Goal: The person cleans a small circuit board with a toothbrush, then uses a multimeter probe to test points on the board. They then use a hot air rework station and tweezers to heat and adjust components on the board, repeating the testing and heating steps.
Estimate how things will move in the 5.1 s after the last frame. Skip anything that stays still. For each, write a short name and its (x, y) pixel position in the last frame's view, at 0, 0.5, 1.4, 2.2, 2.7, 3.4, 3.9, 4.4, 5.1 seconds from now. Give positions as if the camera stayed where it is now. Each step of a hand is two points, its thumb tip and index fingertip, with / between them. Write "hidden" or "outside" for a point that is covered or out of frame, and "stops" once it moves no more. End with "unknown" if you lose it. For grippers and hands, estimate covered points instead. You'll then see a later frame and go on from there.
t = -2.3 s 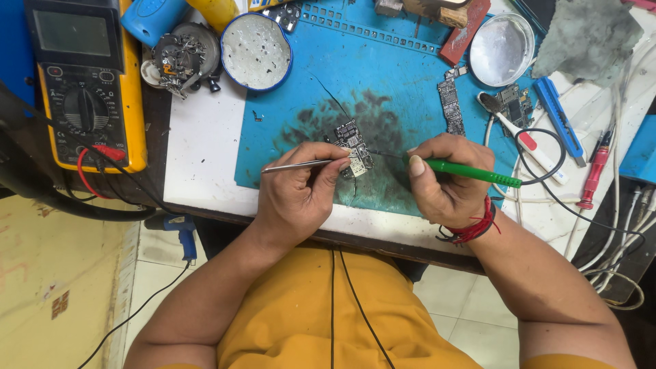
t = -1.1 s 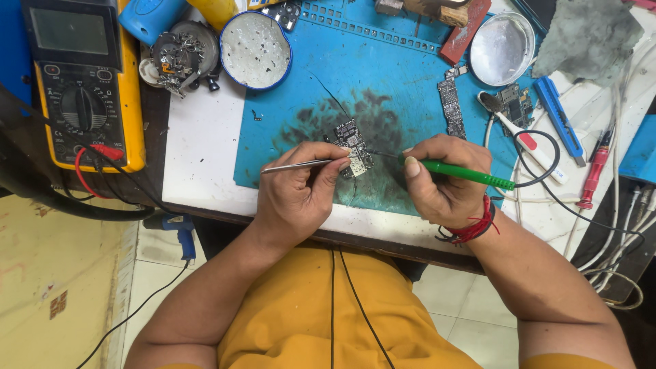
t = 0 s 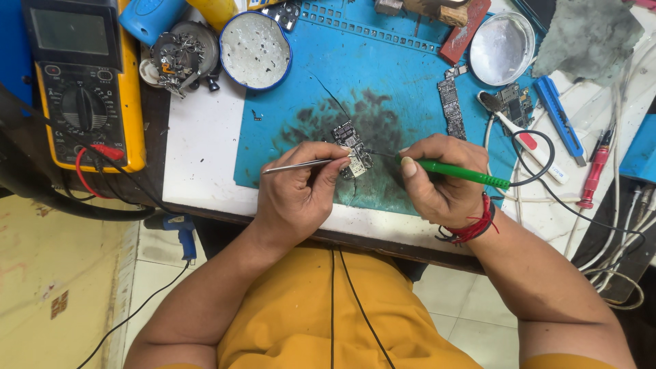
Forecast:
metal tweezers: (305, 165) (305, 165) (303, 163) (303, 162) (283, 162) (282, 156) (294, 160) (382, 62) (369, 35)
green-handled soldering iron: (442, 168) (441, 169) (439, 171) (448, 174) (468, 192) (652, 162) outside hidden hidden
white and red toothbrush: (523, 137) (523, 137) (523, 137) (523, 137) (523, 137) (523, 137) (523, 137) (523, 137) (536, 143)
left hand: (345, 159)/(341, 152) (345, 159)/(340, 151) (341, 154)/(339, 147) (341, 156)/(337, 148) (319, 170)/(326, 161) (314, 182)/(321, 183) (326, 187)/(332, 188) (381, 107)/(369, 90) (372, 192)/(367, 131)
right hand: (410, 156)/(410, 156) (407, 158)/(408, 157) (405, 159)/(406, 158) (414, 162)/(415, 159) (446, 185)/(447, 177) outside outside outside (529, 147)/(537, 140)

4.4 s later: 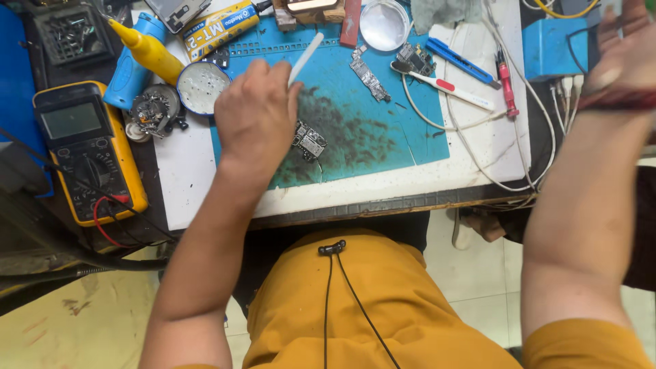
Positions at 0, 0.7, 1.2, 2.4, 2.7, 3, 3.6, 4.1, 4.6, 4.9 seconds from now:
small black circuit board with silver shield: (309, 141) (314, 140) (318, 141) (322, 143) (325, 142) (322, 147) (323, 144) (328, 140) stops
metal tweezers: (300, 64) (281, 47) stops
white and red toothbrush: (442, 85) (448, 80) (379, 107) (378, 116) (376, 118) (380, 102) (391, 103) (381, 114) (398, 103) (394, 109)
left hand: (301, 87)/(286, 77) (321, 156)/(290, 102) (319, 155)/(300, 89) (321, 154)/(312, 98) (321, 153)/(313, 97) (321, 154)/(315, 96) (313, 150)/(307, 115) stops
right hand: outside (429, 77)/(429, 68) (357, 112)/(341, 104) (360, 124)/(328, 122) (362, 123)/(334, 122) (350, 112)/(322, 110) (367, 117)/(345, 113) (361, 120)/(329, 121) (368, 114)/(346, 115) (371, 118)/(348, 120)

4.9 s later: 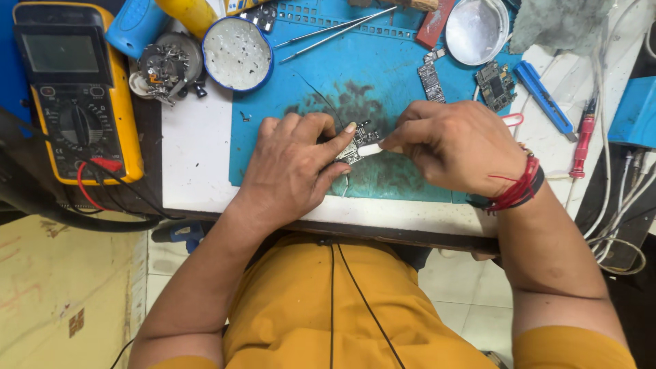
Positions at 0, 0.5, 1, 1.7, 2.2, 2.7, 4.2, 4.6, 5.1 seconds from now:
white and red toothbrush: (441, 134) (444, 130) (422, 142) (448, 134) (419, 144) (445, 129) (447, 112) (442, 124) (429, 135)
left hand: (347, 172)/(353, 132) (348, 171)/(353, 131) (346, 172)/(352, 133) (350, 178)/(355, 132) (349, 177)/(354, 136) (350, 176)/(352, 131) (332, 158)/(366, 137) (370, 175)/(350, 115) (359, 171)/(351, 115)
right hand: (418, 150)/(392, 146) (416, 148)/(391, 145) (406, 157)/(381, 153) (407, 159)/(378, 155) (403, 164)/(370, 156) (421, 139)/(409, 134) (412, 103)/(406, 100) (414, 136)/(402, 128) (406, 149)/(384, 146)

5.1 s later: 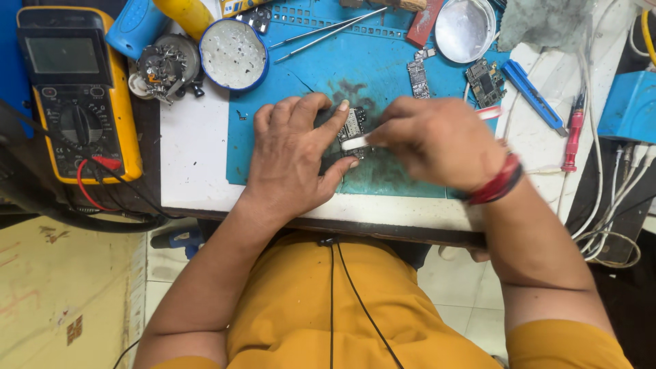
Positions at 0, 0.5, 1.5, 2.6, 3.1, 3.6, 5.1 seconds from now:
small black circuit board with silver shield: (352, 131) (351, 130) (351, 131) (356, 131) (360, 137) (358, 146) (352, 147)
white and red toothbrush: (421, 127) (419, 129) (441, 120) (429, 129) (432, 127) (448, 170) (411, 180)
left hand: (354, 164)/(345, 108) (350, 164)/(344, 109) (354, 163)/(346, 107) (352, 166)/(349, 110) (365, 175)/(334, 114) (345, 160)/(346, 133) (347, 158)/(351, 133)
right hand: (400, 142)/(378, 139) (391, 142)/(369, 137) (404, 142)/(379, 137) (393, 153)/(373, 146) (404, 140)/(386, 131) (405, 164)/(401, 149) (380, 157)/(375, 143)

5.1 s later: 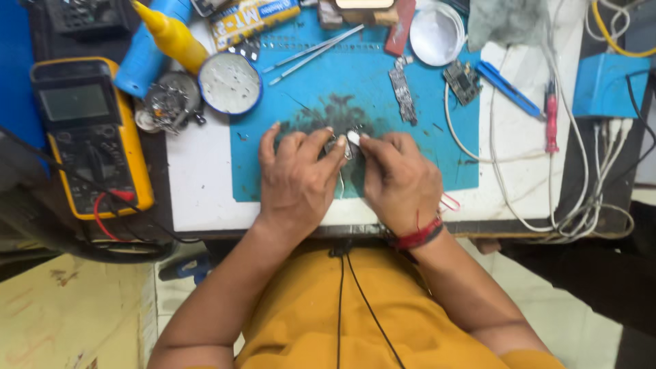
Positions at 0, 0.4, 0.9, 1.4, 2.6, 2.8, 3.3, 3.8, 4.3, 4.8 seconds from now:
small black circuit board with silver shield: (346, 146) (356, 128) (347, 138) (348, 152) (342, 145) stops
white and red toothbrush: (404, 170) (414, 171) (403, 161) (406, 176) (411, 154) (419, 154) (413, 143) (411, 148) (409, 147) (411, 155)
left hand: (343, 156)/(344, 133) (346, 155)/(348, 133) (346, 160)/(348, 140) (346, 160)/(348, 139) (350, 172)/(336, 103) (349, 171)/(337, 102) (348, 168)/(337, 102) (349, 167)/(338, 104) (350, 168)/(339, 106) (350, 170)/(339, 110)
right hand: (373, 152)/(367, 140) (371, 156)/(365, 145) (367, 153)/(361, 142) (373, 153)/(365, 141) (374, 143)/(366, 134) (372, 145)/(362, 140) (362, 142)/(350, 133) (372, 156)/(360, 152) stops

